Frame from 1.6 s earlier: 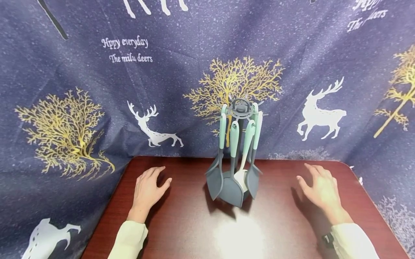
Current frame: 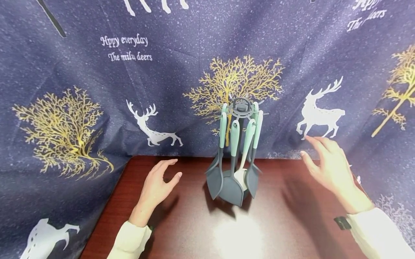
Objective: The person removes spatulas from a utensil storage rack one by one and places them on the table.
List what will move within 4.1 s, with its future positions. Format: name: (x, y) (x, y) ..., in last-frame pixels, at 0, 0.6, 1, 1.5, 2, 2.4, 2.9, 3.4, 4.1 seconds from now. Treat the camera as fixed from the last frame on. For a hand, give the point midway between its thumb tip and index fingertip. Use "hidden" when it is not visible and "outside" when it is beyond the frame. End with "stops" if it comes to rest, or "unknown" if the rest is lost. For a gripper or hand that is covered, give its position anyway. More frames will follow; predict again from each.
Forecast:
left hand: (177, 167) (183, 166) (186, 164) (190, 162) (194, 162) (197, 162) (199, 160) (199, 160) (203, 154)
right hand: (305, 145) (301, 134) (299, 128) (292, 121) (286, 114) (281, 108) (272, 102) (255, 93) (244, 92)

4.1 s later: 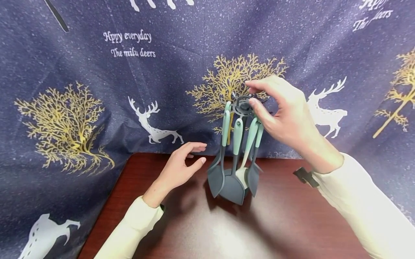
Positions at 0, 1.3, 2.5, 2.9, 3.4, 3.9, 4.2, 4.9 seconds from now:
left hand: (205, 153) (210, 150) (218, 144) (221, 142) stops

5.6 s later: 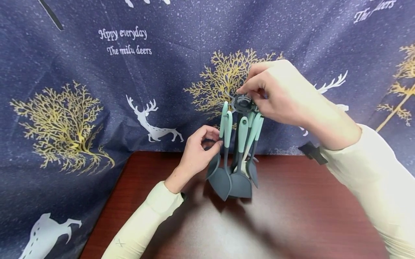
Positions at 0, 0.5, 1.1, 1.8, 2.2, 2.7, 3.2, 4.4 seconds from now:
gray spatula with mint handle: (220, 142) (221, 142) (215, 142) (200, 146) (188, 152) (172, 161) (157, 173) (133, 194)
left hand: (221, 138) (221, 138) (216, 136) (199, 139) (187, 145) (169, 152) (156, 161) (134, 181)

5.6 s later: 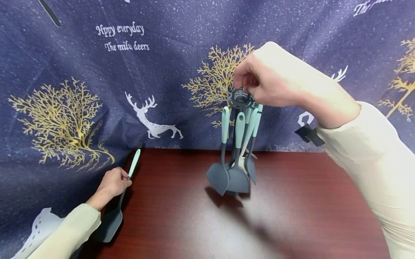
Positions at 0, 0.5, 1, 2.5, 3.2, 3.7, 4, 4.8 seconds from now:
left hand: (126, 180) (125, 182) (125, 182) (133, 182) stops

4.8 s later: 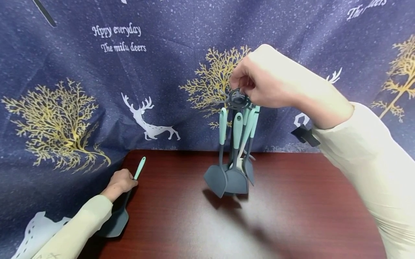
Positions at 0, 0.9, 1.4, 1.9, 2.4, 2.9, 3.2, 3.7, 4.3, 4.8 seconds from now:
left hand: (130, 185) (148, 173) (160, 169) (171, 166) (179, 159) (188, 153) (191, 149) (202, 145) (217, 141) (223, 138)

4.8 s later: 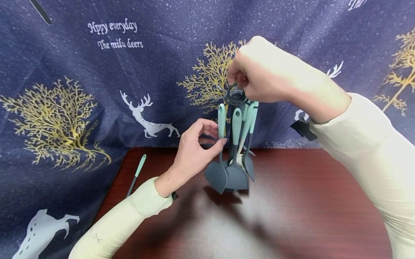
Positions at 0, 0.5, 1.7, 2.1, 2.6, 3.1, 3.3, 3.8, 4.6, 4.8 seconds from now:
wide gray spatula with mint handle: (220, 149) (221, 148) (219, 147) (217, 147) (215, 148) (212, 150) (210, 150) (206, 154) (195, 160) (191, 162)
left hand: (221, 134) (221, 133) (220, 132) (218, 132) (216, 133) (212, 134) (211, 134) (205, 138) (194, 143) (190, 145)

